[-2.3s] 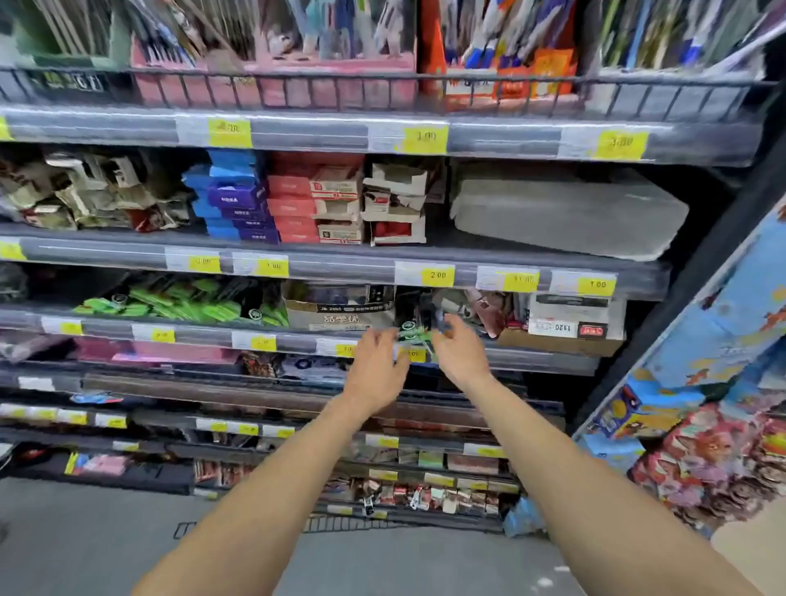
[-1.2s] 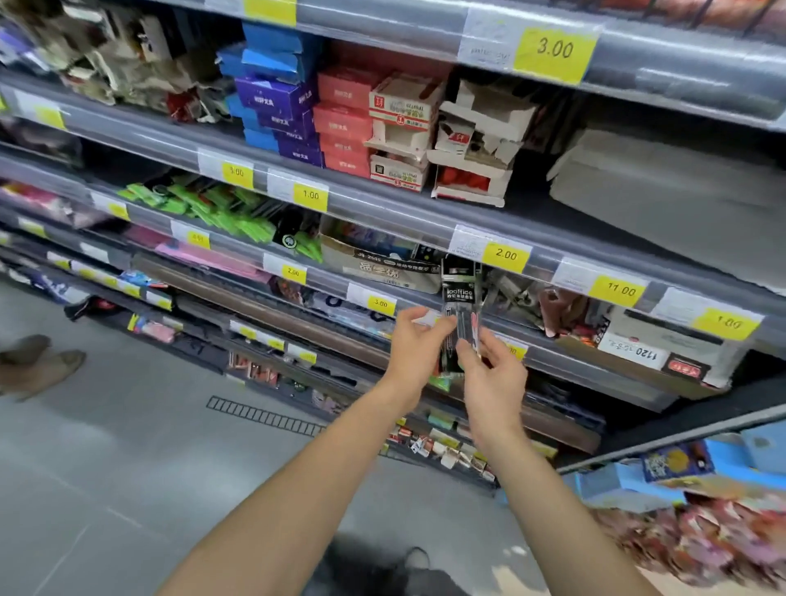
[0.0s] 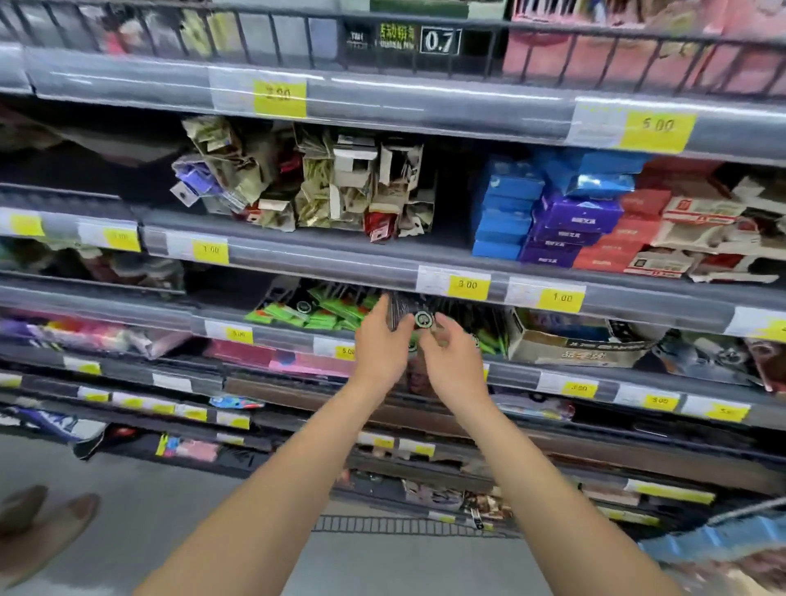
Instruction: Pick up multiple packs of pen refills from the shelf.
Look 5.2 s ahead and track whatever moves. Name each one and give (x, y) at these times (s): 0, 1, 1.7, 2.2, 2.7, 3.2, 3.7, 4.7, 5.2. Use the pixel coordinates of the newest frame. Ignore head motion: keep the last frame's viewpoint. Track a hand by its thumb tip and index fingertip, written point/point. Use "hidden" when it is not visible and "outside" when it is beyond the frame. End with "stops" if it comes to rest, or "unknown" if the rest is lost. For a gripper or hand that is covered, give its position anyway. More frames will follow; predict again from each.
pile of green pen refill packs: (350, 311) (386, 315) (397, 313) (388, 312) (423, 335) stops
bunch of pen refill packs: hidden hidden hidden hidden (369, 323) (328, 329) (308, 343) (311, 349) (286, 355)
left hand: (405, 316)/(390, 303) (320, 272)/(294, 279) (345, 280)/(345, 277) (363, 335)/(370, 333) (354, 293)/(395, 314) (344, 318)/(365, 333) (321, 345)/(335, 342) (316, 326)/(361, 354) (302, 352)/(316, 349)
right hand: (421, 328)/(431, 311) (450, 320)/(477, 310) (432, 305)/(457, 297) (398, 326)/(410, 295) (385, 352)/(384, 334) (340, 374)/(352, 349) (376, 287)/(395, 282) (320, 390)/(328, 362) (362, 318)/(388, 286)

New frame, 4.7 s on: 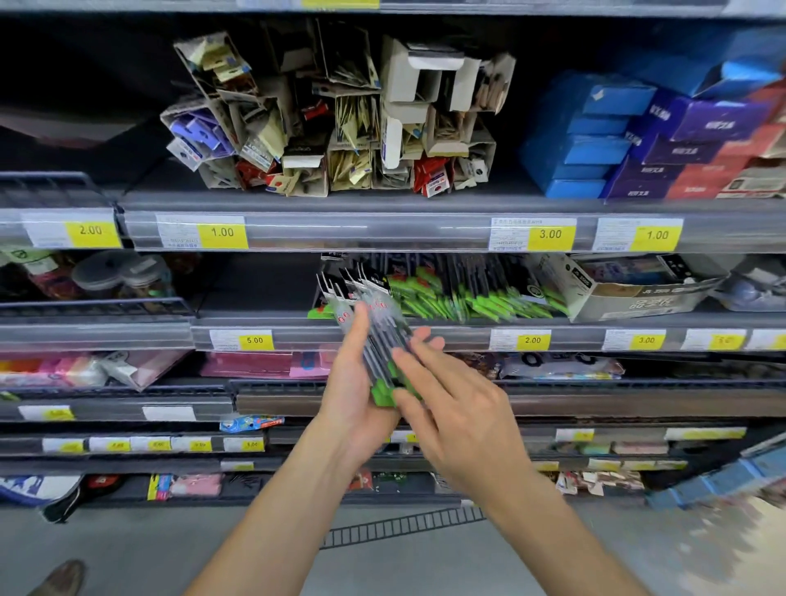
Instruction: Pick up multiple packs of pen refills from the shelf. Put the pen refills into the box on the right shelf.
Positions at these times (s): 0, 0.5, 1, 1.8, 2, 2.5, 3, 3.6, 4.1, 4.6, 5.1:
bunch of pen refill packs: (375, 338) (335, 352) (358, 336) (629, 385) outside outside outside outside outside outside outside
left hand: (375, 309)/(426, 337) (356, 345)/(369, 339) (378, 329)/(393, 330) (715, 468)/(671, 423) outside outside outside outside outside outside outside
right hand: (404, 385)/(403, 350) (408, 297)/(430, 257) (448, 312)/(447, 292) (773, 459)/(692, 450) outside outside outside outside outside outside outside

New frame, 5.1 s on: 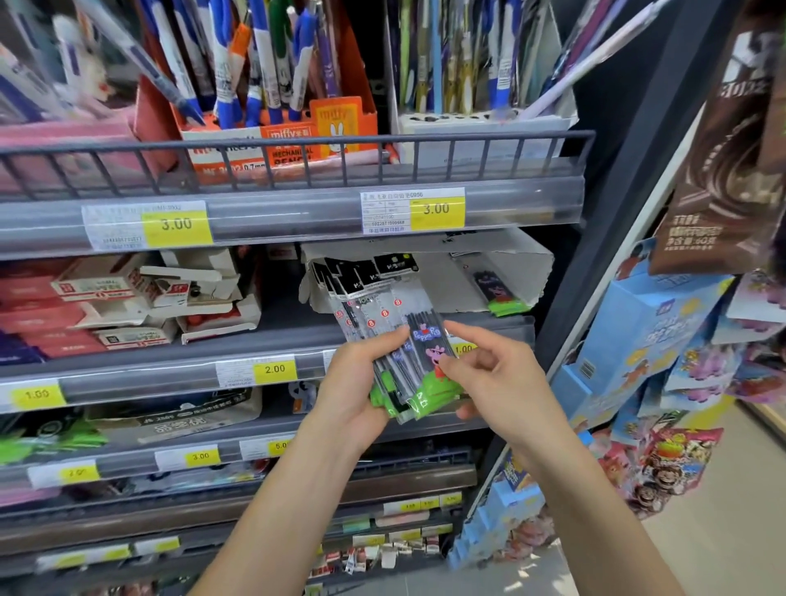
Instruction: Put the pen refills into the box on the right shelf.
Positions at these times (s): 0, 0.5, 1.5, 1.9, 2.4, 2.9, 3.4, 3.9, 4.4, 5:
bunch of pen refill packs: (386, 334) (370, 336) (370, 341) (370, 338) (355, 343) (350, 345) (357, 346) (341, 339) (332, 334) (331, 335)
Peppa Pig pen refill pack: (424, 334) (458, 293) stops
Peppa Pig pen refill pack: hidden (393, 349) (390, 355) (401, 344) (414, 314) (420, 288) (425, 286) (424, 286) (424, 286) (430, 285)
Peppa Pig pen refill pack: hidden hidden hidden hidden (360, 341) (351, 347) (362, 340) (368, 325) (385, 301) (373, 283)
left hand: (412, 334)/(428, 332) (396, 318)/(399, 321) (394, 318)/(396, 324) (387, 332)/(406, 327) (384, 325)/(391, 333) (378, 328)/(383, 334) (370, 322)/(386, 334) (372, 328)/(376, 328) (355, 316)/(364, 326) (353, 321)/(362, 329)
right hand: (437, 353)/(442, 315) (468, 306)/(475, 282) (460, 301)/(477, 303) (421, 325)/(399, 329) (429, 321)/(423, 309) (438, 299)/(453, 297) (416, 296)/(446, 292) (395, 347)/(398, 316) (413, 319)/(418, 294) (435, 290)/(449, 295)

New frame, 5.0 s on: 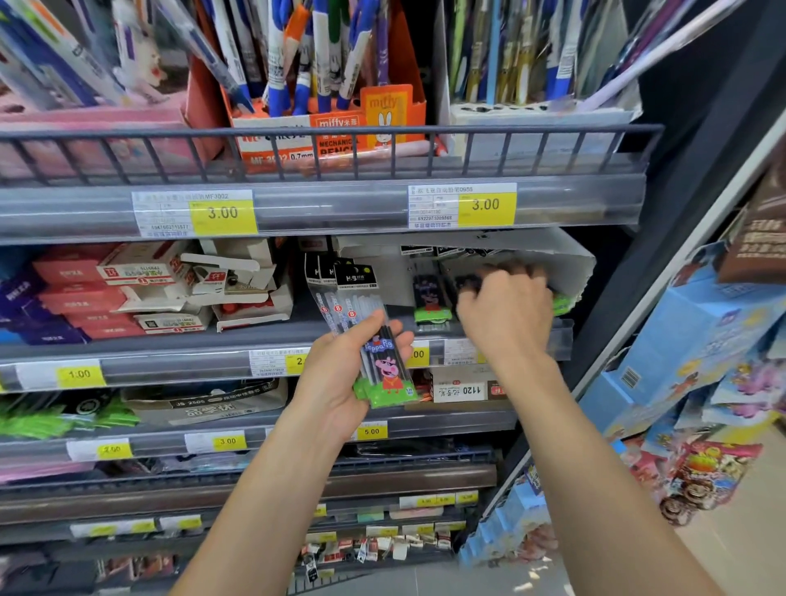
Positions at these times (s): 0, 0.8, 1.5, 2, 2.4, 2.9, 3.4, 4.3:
bunch of pen refill packs: (365, 329) (363, 323) (355, 330) (365, 295) (361, 286) (362, 286) (362, 288) (368, 287)
Peppa Pig pen refill pack: (555, 295) (555, 295) (555, 295) (555, 295) (555, 295) (528, 280) (539, 284) (531, 286)
Peppa Pig pen refill pack: (377, 344) (390, 329) (396, 287) (393, 288) (394, 287) (395, 280) (397, 280) (397, 289)
left hand: (387, 317)/(396, 325) (377, 315)/(398, 319) (366, 317)/(367, 326) (354, 292)/(341, 284) (390, 335)/(371, 320) (450, 337)/(437, 302) (465, 337)/(444, 301) (409, 348)/(393, 315)
right hand: (471, 288)/(484, 294) (391, 339)/(397, 308) (401, 289)/(418, 300) (403, 299)/(402, 313) (407, 306)/(405, 310) (471, 313)/(473, 313) (490, 317)/(492, 308) (478, 328)/(476, 308)

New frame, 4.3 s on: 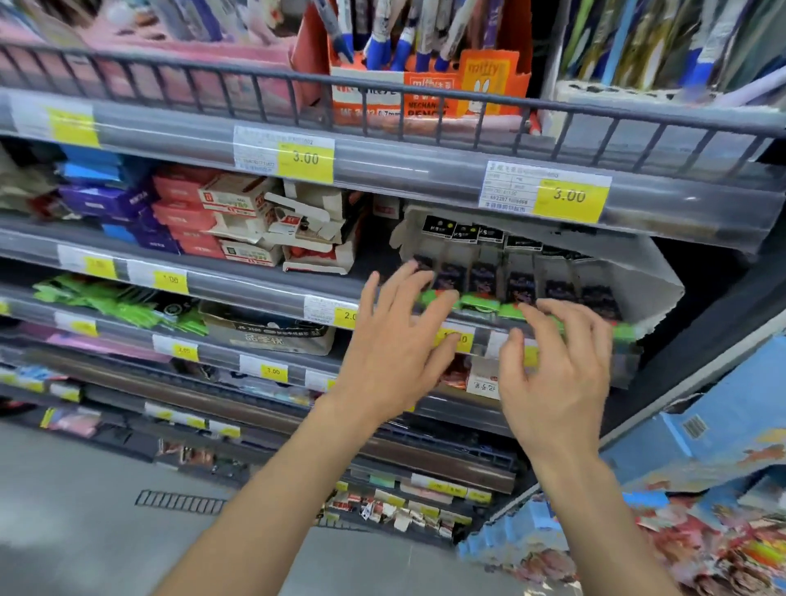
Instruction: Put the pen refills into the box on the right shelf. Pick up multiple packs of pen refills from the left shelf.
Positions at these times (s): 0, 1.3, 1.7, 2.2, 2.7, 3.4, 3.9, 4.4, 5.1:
bunch of pen refill packs: hidden hidden (30, 310) outside outside outside outside outside outside
left hand: (450, 329)/(443, 294) (90, 327)/(101, 313) (65, 288)/(70, 295) outside/(18, 293) (5, 267)/(28, 289) outside/(4, 303) outside/(23, 299) outside outside/(8, 303)
right hand: (526, 328)/(530, 307) (148, 339)/(152, 322) outside/(13, 301) (70, 295)/(88, 274) outside (60, 313)/(64, 293) outside outside (19, 296)/(27, 283)

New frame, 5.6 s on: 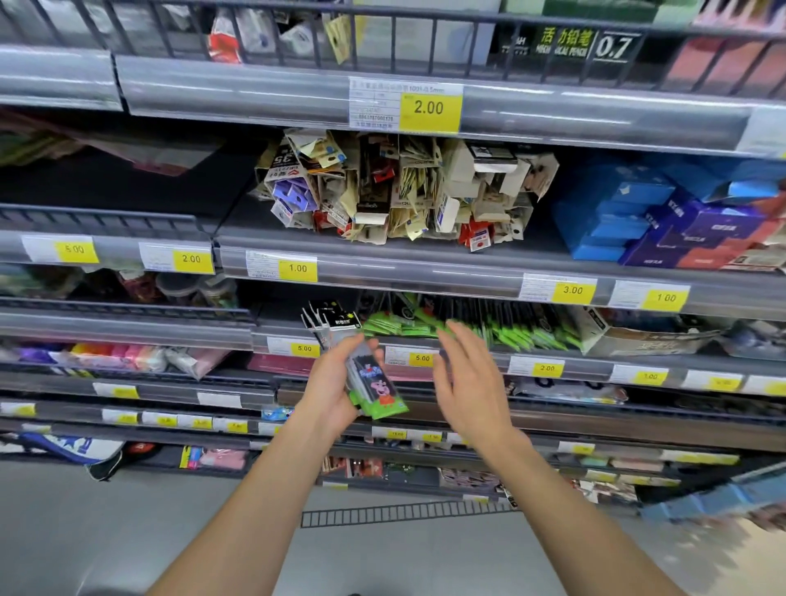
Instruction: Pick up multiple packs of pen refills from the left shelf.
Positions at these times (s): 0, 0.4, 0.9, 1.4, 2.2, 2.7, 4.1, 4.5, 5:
bunch of pen refill packs: (357, 361) (329, 370) (360, 365) (378, 361) (323, 366) (289, 368) (343, 372) (342, 374) (353, 367)
left hand: (371, 339)/(373, 341) (340, 347)/(344, 351) (371, 339)/(381, 348) (359, 309)/(402, 333) (346, 354)/(352, 352) (310, 354)/(317, 352) (365, 359)/(370, 358) (362, 362)/(369, 362) (378, 356)/(381, 356)
right hand: (441, 356)/(443, 333) (412, 331)/(415, 299) (444, 356)/(439, 329) (414, 429)/(407, 382) (404, 340)/(415, 309) (419, 349)/(409, 324) (396, 364)/(414, 314) (431, 349)/(418, 311) (428, 340)/(419, 319)

